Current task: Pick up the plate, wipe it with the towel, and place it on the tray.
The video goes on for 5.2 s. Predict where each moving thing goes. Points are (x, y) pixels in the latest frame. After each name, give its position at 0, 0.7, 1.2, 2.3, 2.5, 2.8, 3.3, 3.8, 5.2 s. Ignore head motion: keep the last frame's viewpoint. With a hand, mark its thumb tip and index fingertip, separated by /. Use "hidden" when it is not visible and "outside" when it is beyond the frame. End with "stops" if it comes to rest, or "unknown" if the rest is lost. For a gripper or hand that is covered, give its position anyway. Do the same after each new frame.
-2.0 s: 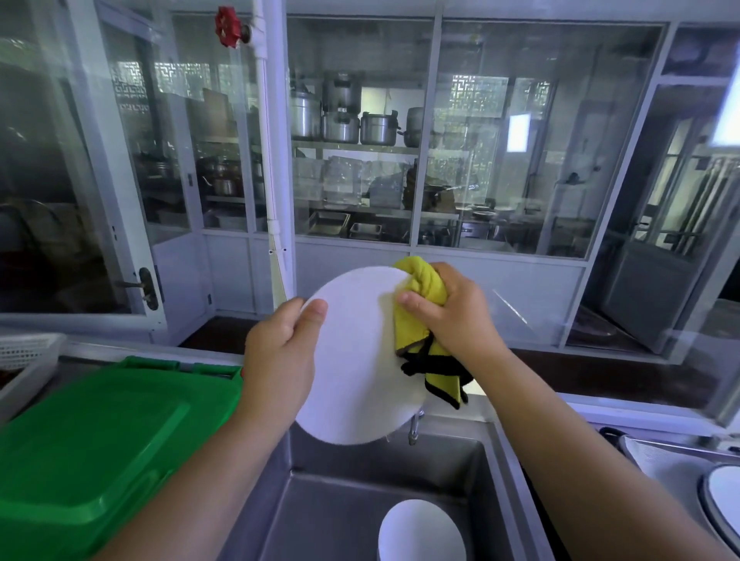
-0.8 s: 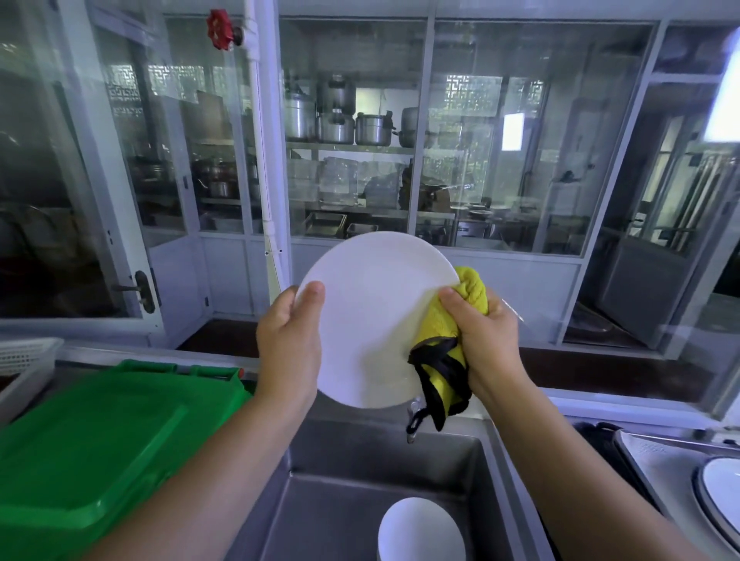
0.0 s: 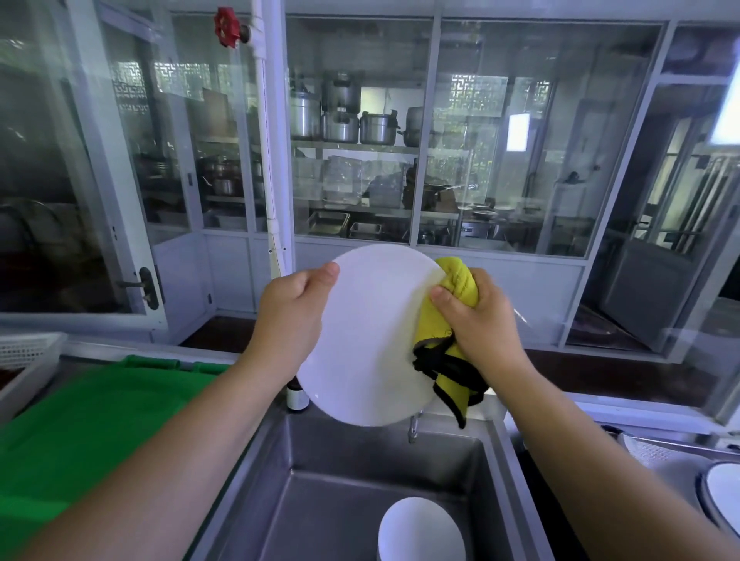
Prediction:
white round plate: (372, 335) (379, 324) (367, 340) (363, 327) (370, 332) (369, 323) (356, 316) (361, 325) (367, 368)
yellow towel with black trim: (446, 338) (399, 356) (446, 299) (454, 355) (459, 403) (447, 388) (409, 355) (425, 320) (404, 327)
left hand: (329, 260)/(325, 301) (315, 269)/(325, 301) (309, 272)/(315, 306) (286, 277)/(309, 311) (297, 278)/(305, 318) (321, 293)/(285, 287) (340, 302)/(348, 315) (320, 296)/(325, 306) (371, 330)/(350, 355)
right hand: (434, 285)/(446, 281) (345, 363)/(348, 313) (415, 305)/(411, 259) (450, 314)/(456, 296) (419, 340)/(422, 315) (417, 328)/(418, 305) (369, 358)/(375, 325) (389, 304)/(391, 278) (409, 282)/(391, 258)

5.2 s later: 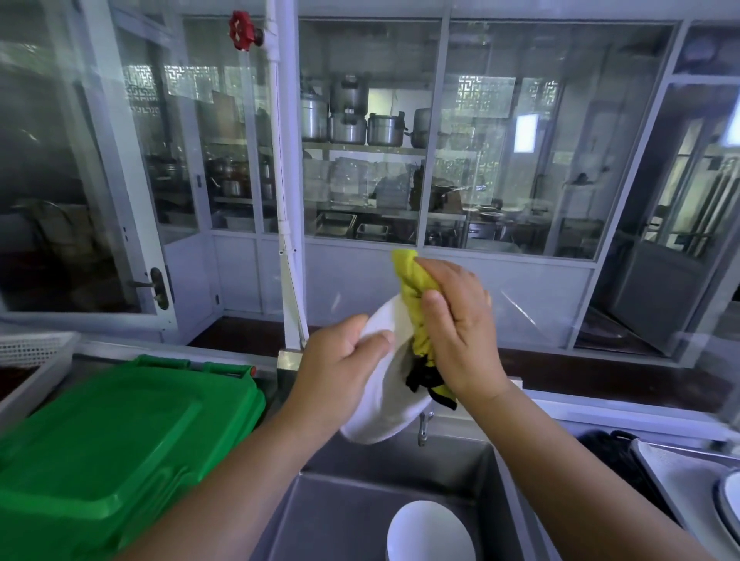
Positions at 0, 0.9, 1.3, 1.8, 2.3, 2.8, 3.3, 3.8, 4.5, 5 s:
white round plate: (385, 370) (414, 347) (414, 365) (426, 314) (417, 328) (419, 314) (406, 353) (416, 335) (462, 354) (461, 402)
yellow towel with black trim: (422, 330) (469, 346) (474, 341) (483, 347) (494, 339) (484, 325) (476, 338) (481, 326) (495, 363) (542, 418)
left hand: (389, 332)/(367, 358) (385, 342)/(360, 361) (409, 322)/(393, 337) (400, 293)/(387, 307) (405, 280)/(395, 293) (397, 279)/(382, 302) (401, 289)/(377, 313) (386, 279)/(385, 305) (435, 304)/(433, 337) (419, 347)/(432, 368)
right hand: (427, 285)/(408, 261) (479, 293)/(470, 284) (463, 293)/(461, 273) (503, 286)/(493, 283) (498, 282)/(498, 273) (495, 268)/(490, 259) (464, 288)/(472, 274) (487, 277)/(487, 252) (470, 357)/(477, 322) (521, 412)/(510, 382)

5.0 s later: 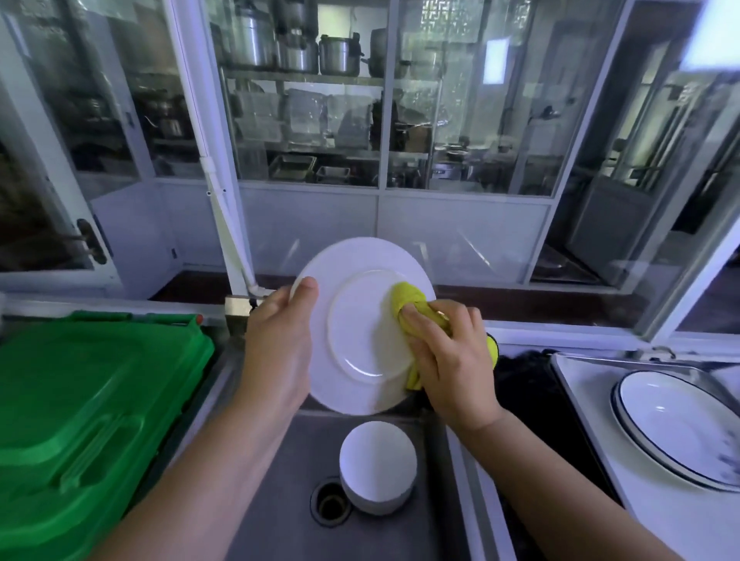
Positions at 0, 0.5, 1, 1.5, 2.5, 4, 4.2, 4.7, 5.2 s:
white round plate: (362, 325) (504, 390) outside outside outside hidden hidden hidden hidden
yellow towel with black trim: (434, 333) (582, 452) outside outside outside (407, 415) (404, 423) (409, 422) (411, 418)
white round plate: (377, 460) (377, 460) (377, 460) (377, 460) (377, 460) (377, 460) (374, 457) (376, 457) (356, 449)
left hand: (310, 273)/(322, 292) (475, 331)/(484, 349) outside outside outside (338, 451)/(335, 457) (342, 455)/(337, 461) (348, 455)/(350, 457) (331, 437)/(334, 443)
right hand: (417, 330)/(406, 302) (557, 464)/(548, 426) outside outside outside/(733, 546) (403, 412)/(402, 390) (400, 419)/(400, 398) (408, 422)/(406, 397) (410, 417)/(408, 393)

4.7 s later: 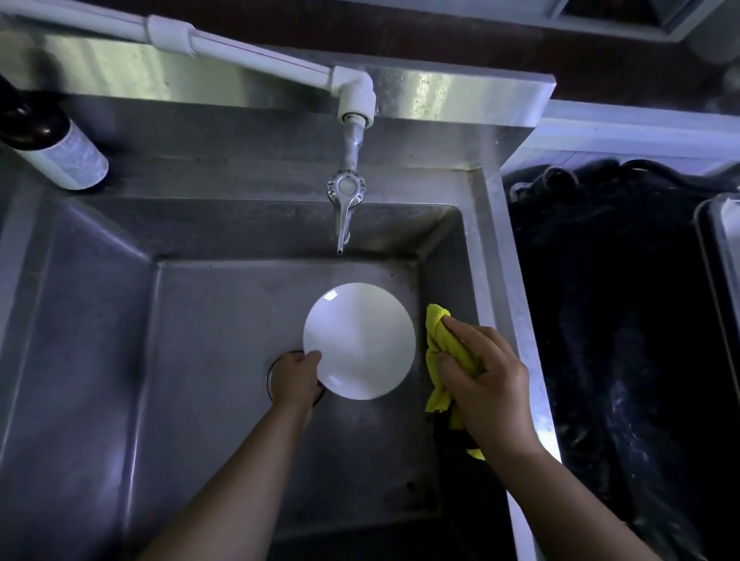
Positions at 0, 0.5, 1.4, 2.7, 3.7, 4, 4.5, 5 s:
yellow towel with black trim: (447, 370) (463, 385) outside hidden hidden hidden hidden hidden
white round plate: (360, 341) (331, 342) hidden hidden hidden hidden hidden hidden
left hand: (319, 357)/(323, 366) (286, 348)/(292, 356) unknown
right hand: (439, 359)/(442, 319) (453, 368)/(460, 334) unknown

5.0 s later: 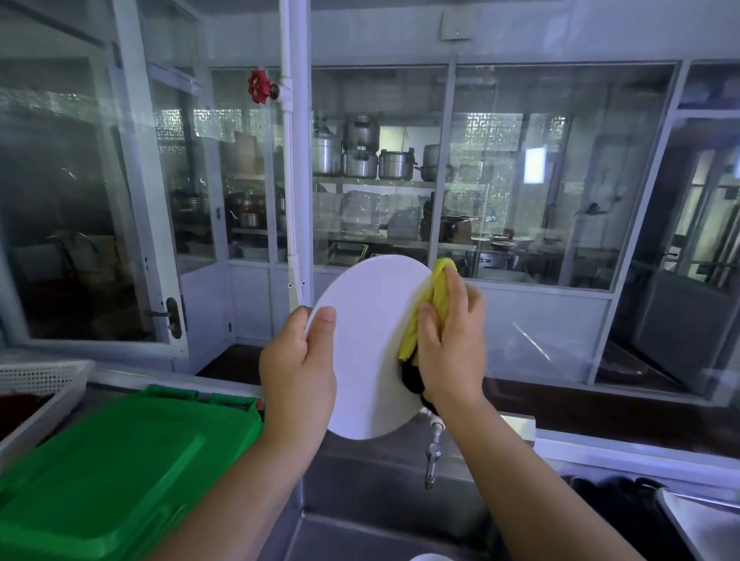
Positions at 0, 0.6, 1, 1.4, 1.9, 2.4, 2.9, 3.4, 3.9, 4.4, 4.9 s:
yellow towel with black trim: (425, 330) (438, 344) (445, 341) (456, 358) (449, 365) (445, 352) (450, 369) (403, 412) (454, 382) (443, 403) (406, 413)
white round plate: (372, 347) (388, 383) (392, 348) (395, 373) (397, 349) (386, 366) (385, 344) (386, 346) (367, 350) (382, 359) (370, 371)
left hand: (324, 305)/(319, 350) (369, 308)/(345, 339) (349, 299)/(333, 345) (361, 329)/(345, 348) (348, 308)/(345, 345) (355, 310)/(335, 352) (323, 305)/(341, 322) (326, 306)/(341, 319) (303, 313)/(319, 329) (338, 340)/(317, 332) (349, 355)/(355, 365)
right hand: (430, 300)/(447, 261) (427, 312)/(426, 275) (448, 296)/(460, 264) (446, 314)/(457, 283) (458, 317)/(478, 292) (439, 311)/(452, 278) (442, 350)/(471, 316) (372, 411)/(358, 372) (443, 333)/(453, 308) (434, 354)/(428, 349) (382, 412)/(390, 385)

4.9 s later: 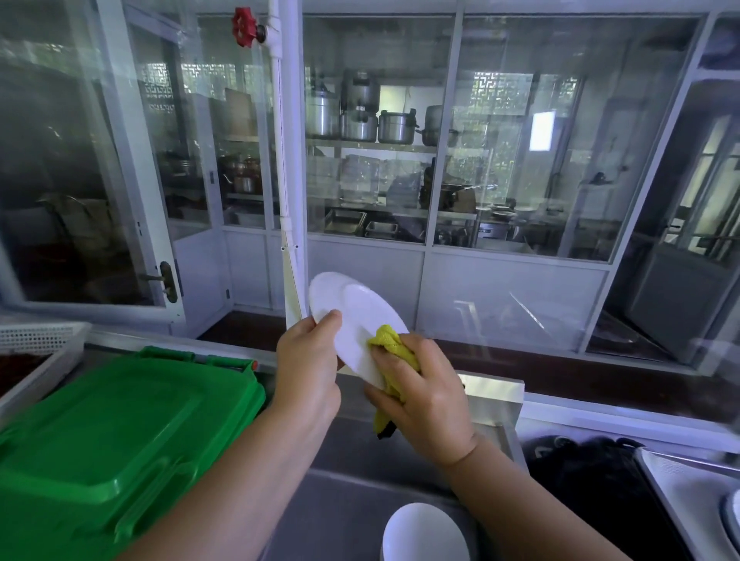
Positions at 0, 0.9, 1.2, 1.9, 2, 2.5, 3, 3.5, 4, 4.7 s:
yellow towel with black trim: (393, 370) (413, 367) (400, 331) (409, 362) (423, 331) (434, 329) (442, 346) (457, 345) (455, 328) (413, 332)
white round plate: (358, 329) (352, 314) (366, 318) (361, 328) (364, 332) (375, 347) (392, 327) (393, 344) (399, 310) (384, 360)
left hand: (337, 313)/(342, 323) (306, 275)/(316, 279) (318, 276)/(330, 280) (309, 286)/(322, 293) (320, 283)/(328, 304) (354, 313)/(336, 339) (355, 306)/(337, 330) (374, 299)/(346, 320) (363, 280)/(340, 313) (379, 300)/(365, 317)
right hand: (368, 368)/(378, 343) (411, 342)/(401, 314) (372, 333)/(361, 294) (407, 345)/(389, 315) (423, 307)/(420, 265) (450, 278)/(439, 248) (472, 293)/(466, 269) (467, 280)/(467, 260) (487, 269)/(485, 245) (390, 293)/(394, 257)

